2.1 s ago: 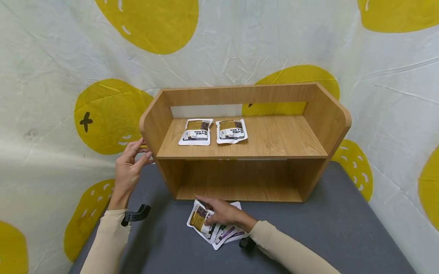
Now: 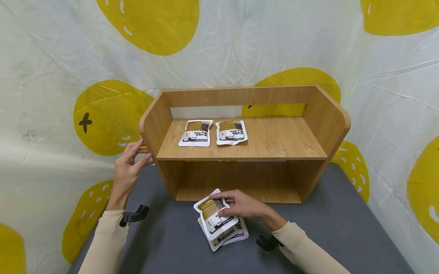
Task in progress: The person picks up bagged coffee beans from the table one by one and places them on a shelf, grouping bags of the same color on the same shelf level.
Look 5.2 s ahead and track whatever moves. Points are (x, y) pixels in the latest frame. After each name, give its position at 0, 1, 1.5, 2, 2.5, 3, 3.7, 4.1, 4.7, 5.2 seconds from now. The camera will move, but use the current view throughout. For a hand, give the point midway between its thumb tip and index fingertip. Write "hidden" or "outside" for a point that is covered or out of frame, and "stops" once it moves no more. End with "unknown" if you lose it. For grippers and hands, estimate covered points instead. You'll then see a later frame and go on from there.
yellow and white coffee bag: (216, 212) (222, 201) (229, 188) (239, 173) (245, 163) (253, 155) (264, 143) (268, 137) (269, 132) (271, 132)
right hand: (218, 207) (226, 195) (235, 182) (247, 165) (254, 156) (262, 147) (272, 136) (277, 131) (279, 127) (280, 127)

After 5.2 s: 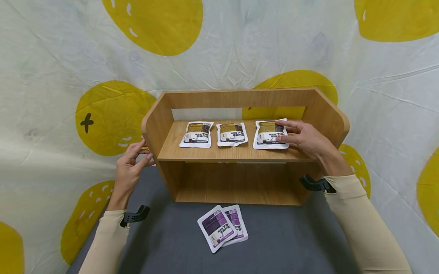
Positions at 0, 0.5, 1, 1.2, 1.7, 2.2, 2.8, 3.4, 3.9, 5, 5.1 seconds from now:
right hand: (280, 129) (281, 130) (284, 133) (285, 134) (284, 132) (288, 132) (286, 135) (279, 144) (266, 158) (232, 193) (231, 194)

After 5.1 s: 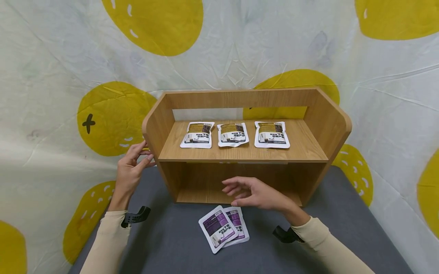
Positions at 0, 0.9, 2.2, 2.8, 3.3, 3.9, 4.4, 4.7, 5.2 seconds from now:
purple and white coffee bag: (218, 229) (218, 229) (218, 229) (216, 229) (210, 220) (207, 205) (204, 205) stops
right hand: (232, 195) (224, 208) (219, 221) (216, 228) (215, 218) (214, 206) (213, 208) stops

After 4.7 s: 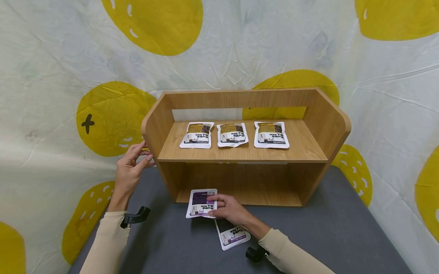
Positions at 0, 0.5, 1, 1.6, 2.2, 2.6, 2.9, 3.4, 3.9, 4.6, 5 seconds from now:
purple and white coffee bag: (202, 204) (202, 204) (202, 201) (201, 194) (199, 188) stops
right hand: (212, 208) (211, 210) (213, 213) (211, 210) (209, 203) (209, 201) (210, 203) (223, 215) (236, 225) (239, 233) (241, 238)

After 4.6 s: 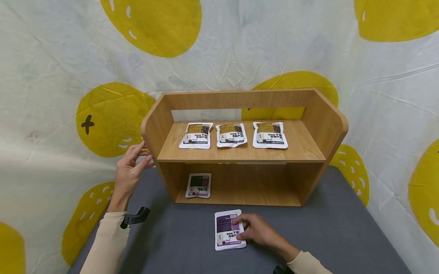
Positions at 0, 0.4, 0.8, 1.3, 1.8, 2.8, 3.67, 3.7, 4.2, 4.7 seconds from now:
purple and white coffee bag: (230, 230) (228, 229) (228, 228) (227, 227) (227, 222) (230, 204) (226, 197) (226, 196) (227, 190) (227, 186)
right hand: (239, 233) (241, 238) (242, 238) (242, 236) (241, 228) (244, 213) (242, 213) (242, 212) (243, 206) (241, 202)

